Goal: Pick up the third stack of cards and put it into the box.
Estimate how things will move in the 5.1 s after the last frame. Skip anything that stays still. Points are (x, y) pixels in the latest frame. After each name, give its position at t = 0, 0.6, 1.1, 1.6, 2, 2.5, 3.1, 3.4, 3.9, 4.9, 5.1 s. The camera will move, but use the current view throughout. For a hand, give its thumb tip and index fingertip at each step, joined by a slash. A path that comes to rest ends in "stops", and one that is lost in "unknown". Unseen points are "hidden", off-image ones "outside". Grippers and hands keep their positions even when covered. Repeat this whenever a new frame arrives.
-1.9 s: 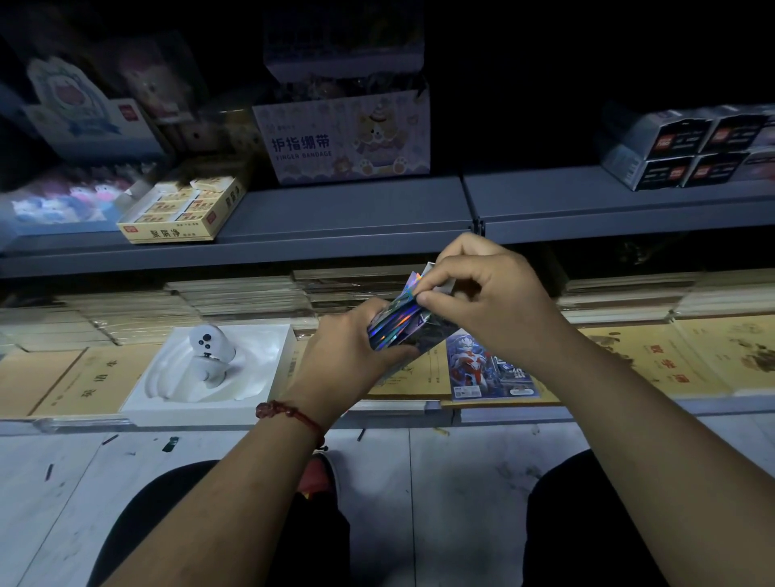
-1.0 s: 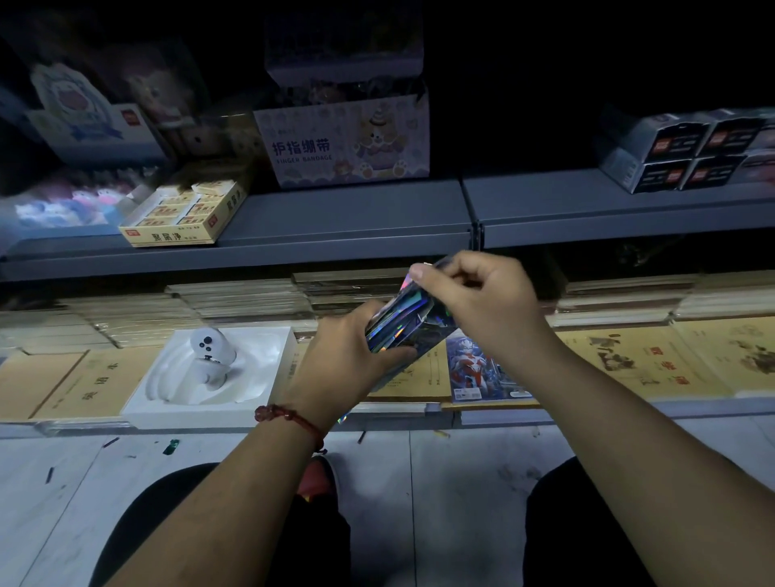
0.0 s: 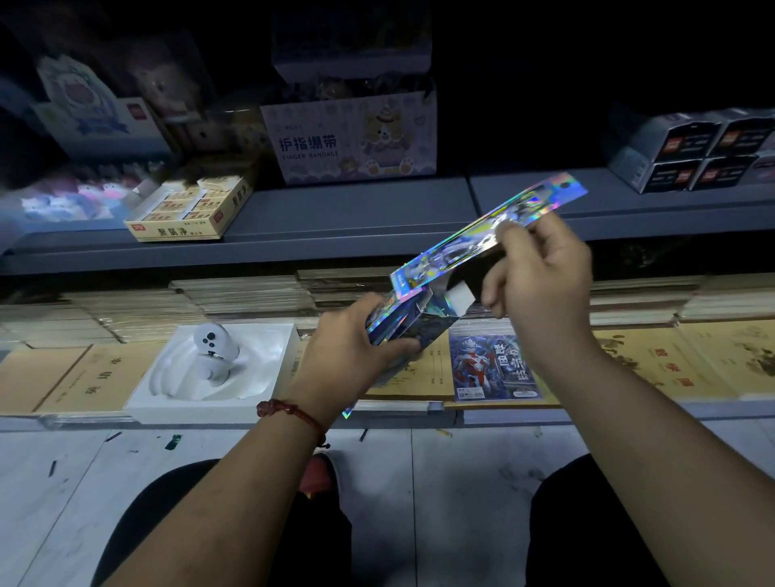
long holographic packet: (489, 235) (500, 221) (430, 281) (431, 296) hidden hidden hidden hidden hidden hidden hidden
long holographic packet: hidden hidden hidden hidden hidden hidden hidden hidden hidden (432, 274) (474, 234)
left hand: (418, 344)/(398, 322) (412, 333)/(390, 313) (413, 332)/(393, 305) (415, 339)/(398, 314) (421, 342)/(403, 311) (422, 341)/(399, 316) (424, 342)/(401, 316) (421, 342)/(399, 315) (418, 346)/(392, 326) (415, 346)/(399, 322) (411, 341)/(391, 321)
right hand: (504, 228)/(501, 251) (508, 212)/(504, 236) (445, 257)/(457, 278) (451, 277)/(447, 283) (447, 293)/(442, 295) (450, 293)/(443, 300) (447, 294)/(440, 306) (442, 286)/(431, 287) (426, 294)/(409, 294) (433, 261)/(442, 283) (483, 231)/(484, 251)

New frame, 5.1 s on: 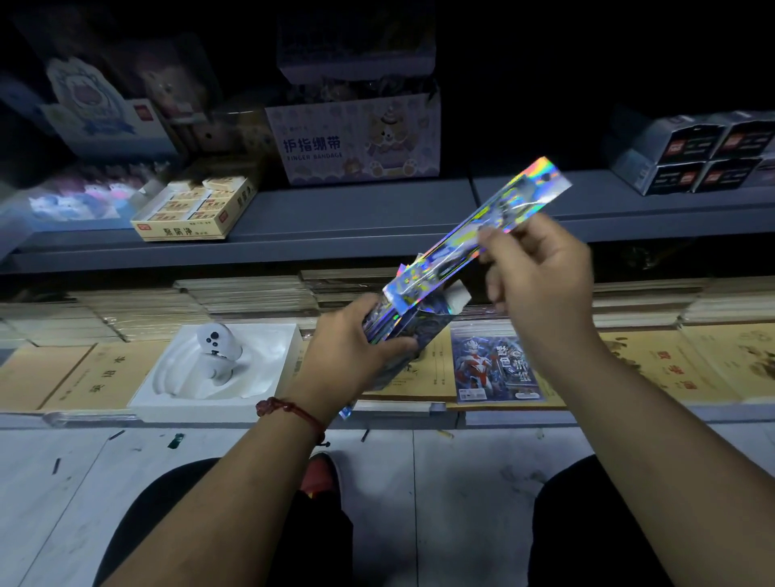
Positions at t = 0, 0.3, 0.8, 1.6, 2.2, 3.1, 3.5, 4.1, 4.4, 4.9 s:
small dark printed carton with white flaps: (421, 329) (408, 324) (415, 324) (422, 328) (428, 330) (433, 338) (436, 343) (419, 327) (420, 320) (415, 320)
stack of holographic packets: (383, 320) (378, 303) (384, 302) (393, 307) (398, 308) (409, 319) (412, 323) (382, 303) (373, 296) (374, 295)
long holographic packet: (477, 235) (529, 213) (438, 271) (438, 290) hidden hidden hidden hidden hidden hidden
left hand: (413, 341)/(394, 321) (409, 330)/(388, 315) (417, 333)/(398, 309) (419, 340)/(402, 313) (424, 341)/(408, 311) (424, 349)/(411, 318) (427, 355)/(416, 317) (418, 332)/(401, 306) (414, 332)/(403, 300) (417, 328)/(402, 309)
right hand: (486, 232)/(487, 252) (534, 212)/(535, 233) (436, 279)/(455, 301) (449, 276)/(446, 301) (438, 291)/(431, 317) (447, 317)/(419, 333) (452, 324)/(419, 333) (461, 270)/(457, 270) (428, 298)/(435, 286) (442, 261)/(456, 231)

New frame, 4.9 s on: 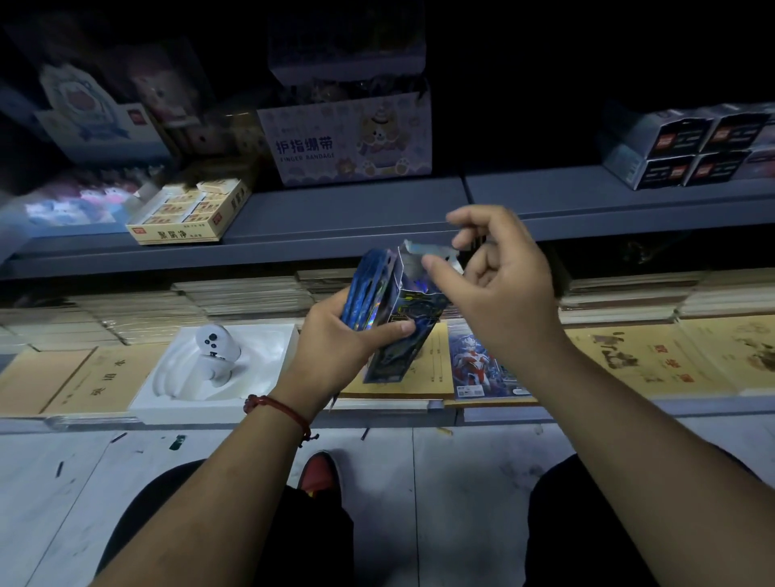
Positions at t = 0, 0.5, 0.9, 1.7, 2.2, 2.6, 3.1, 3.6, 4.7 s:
small dark printed carton with white flaps: (407, 318) (401, 341) (403, 334) (395, 311) (402, 307) (400, 309) (402, 310) stops
stack of holographic packets: (366, 294) (376, 297) (369, 299) (350, 291) (353, 291) (352, 289) (357, 293) (359, 293) (371, 298)
long holographic packet: hidden (394, 298) (412, 265) (522, 200) (475, 220) (497, 202) (478, 216) (422, 262) hidden
left hand: (409, 326)/(394, 307) (407, 318)/(398, 294) (416, 322)/(394, 293) (396, 319)/(381, 292) (402, 316)/(383, 285) (399, 315)/(381, 284) (404, 321)/(384, 282) (406, 320)/(386, 280) (404, 323)/(382, 291)
right hand: (431, 259)/(445, 229) (396, 294)/(399, 317) (428, 264)/(434, 290) (528, 198)/(522, 230) (478, 219)/(478, 241) (496, 200)/(495, 216) (482, 214)/(480, 233) (412, 274)/(430, 291) (419, 283)/(406, 290)

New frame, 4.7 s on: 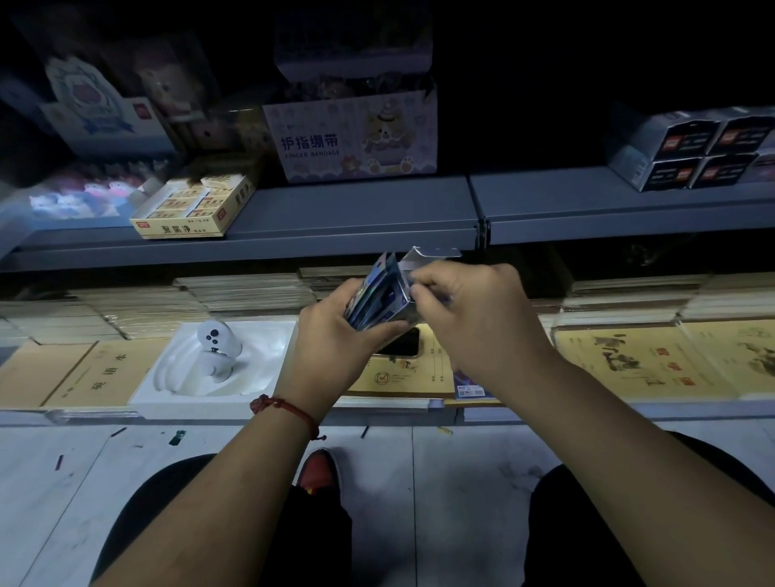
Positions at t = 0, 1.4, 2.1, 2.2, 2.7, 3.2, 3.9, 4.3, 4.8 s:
small dark printed carton with white flaps: (404, 313) (414, 314) (414, 328) (421, 334) (416, 335) (417, 331) (402, 330) stops
stack of holographic packets: (374, 295) (386, 305) (346, 287) (330, 280) (340, 287) (377, 301) stops
long holographic packet: hidden hidden hidden hidden hidden hidden (384, 307) (393, 307) (414, 275)
left hand: (407, 321)/(386, 289) (422, 334)/(406, 314) (405, 315)/(380, 290) (397, 291)/(368, 283) (371, 286)/(382, 269) (416, 330)/(409, 319) (414, 327)/(395, 286) (417, 331)/(400, 286) (415, 334)/(399, 291)
right hand: (424, 281)/(410, 288) (427, 309)/(410, 300) (415, 308)/(418, 280) (414, 323)/(418, 290) (410, 316)/(414, 286) (410, 313)/(415, 287) (401, 281)/(420, 303) (421, 291)/(425, 309) (433, 242)/(444, 276)

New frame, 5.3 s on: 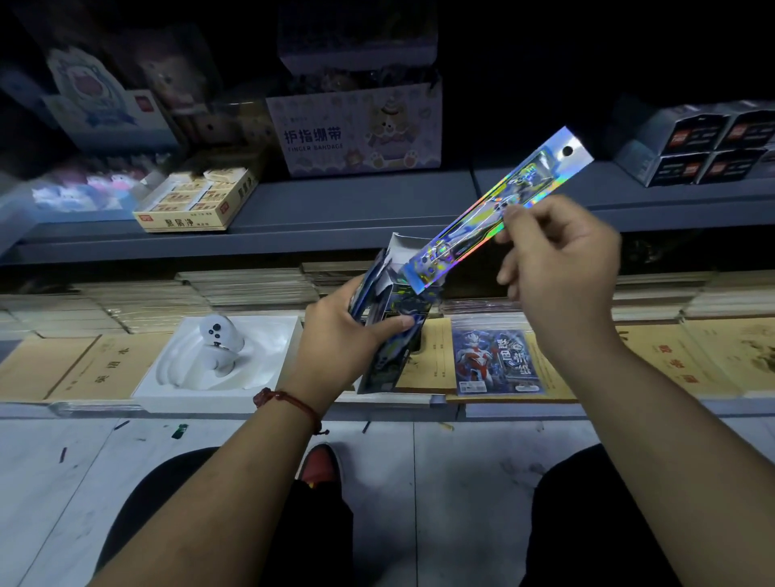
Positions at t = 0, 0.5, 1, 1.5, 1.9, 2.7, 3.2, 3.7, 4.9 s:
small dark printed carton with white flaps: (398, 320) (399, 313) (399, 314) (405, 317) (417, 321) (420, 310) (421, 312) (420, 313) (416, 330)
stack of holographic packets: (367, 289) (365, 288) (366, 288) (377, 293) (392, 304) (397, 302) (400, 303) (401, 300) (397, 306)
long holographic packet: (496, 212) (494, 204) (477, 213) (433, 266) (435, 275) hidden hidden hidden hidden
left hand: (410, 319)/(393, 288) (407, 317)/(390, 284) (409, 314)/(390, 282) (410, 326)/(398, 282) (419, 335)/(415, 285) (425, 334)/(423, 297) (421, 329)/(424, 292) (424, 329)/(428, 297) (426, 339)/(413, 290)
right hand: (513, 208)/(508, 237) (508, 204)/(501, 240) (484, 214)/(480, 247) (440, 249)/(453, 269) (433, 281)/(456, 301) (421, 317)/(408, 318) (405, 330)/(403, 320) (409, 307)/(401, 310) (430, 288)/(424, 299)

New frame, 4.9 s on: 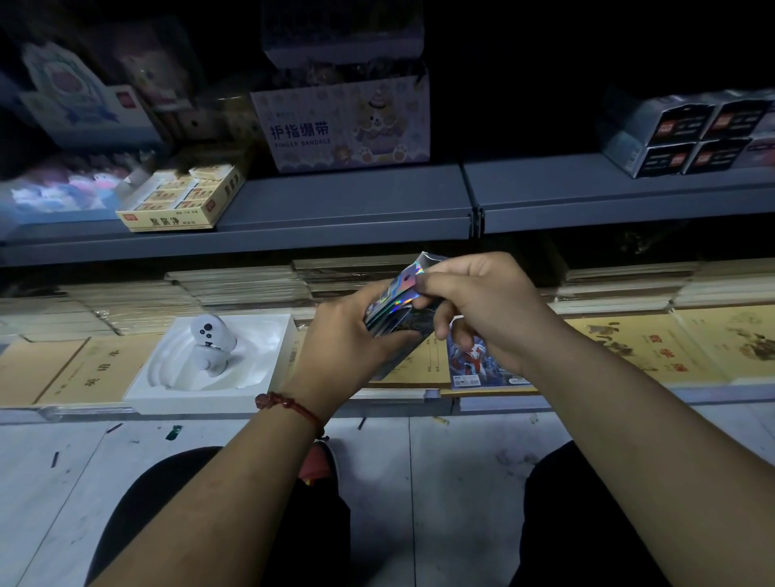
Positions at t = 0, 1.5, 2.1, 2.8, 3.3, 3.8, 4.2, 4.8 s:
stack of holographic packets: (387, 301) (370, 280) (375, 282) (397, 300) (396, 302) (381, 299) (402, 306) (400, 302)
long holographic packet: (398, 306) (503, 199) (438, 242) (442, 281) (438, 279) (434, 278) hidden hidden
left hand: (417, 335)/(403, 285) (406, 321)/(388, 282) (409, 323)/(392, 281) (418, 335)/(406, 285) (417, 336)/(405, 291) (417, 338)/(405, 291) (420, 343)/(410, 298) (412, 338)/(409, 292)
right hand: (420, 283)/(415, 294) (497, 206)/(497, 231) (429, 263)/(453, 288) (426, 290)/(429, 297) (425, 305)/(418, 312) (436, 284)/(431, 300) (430, 302)/(415, 319) (420, 323)/(396, 319)

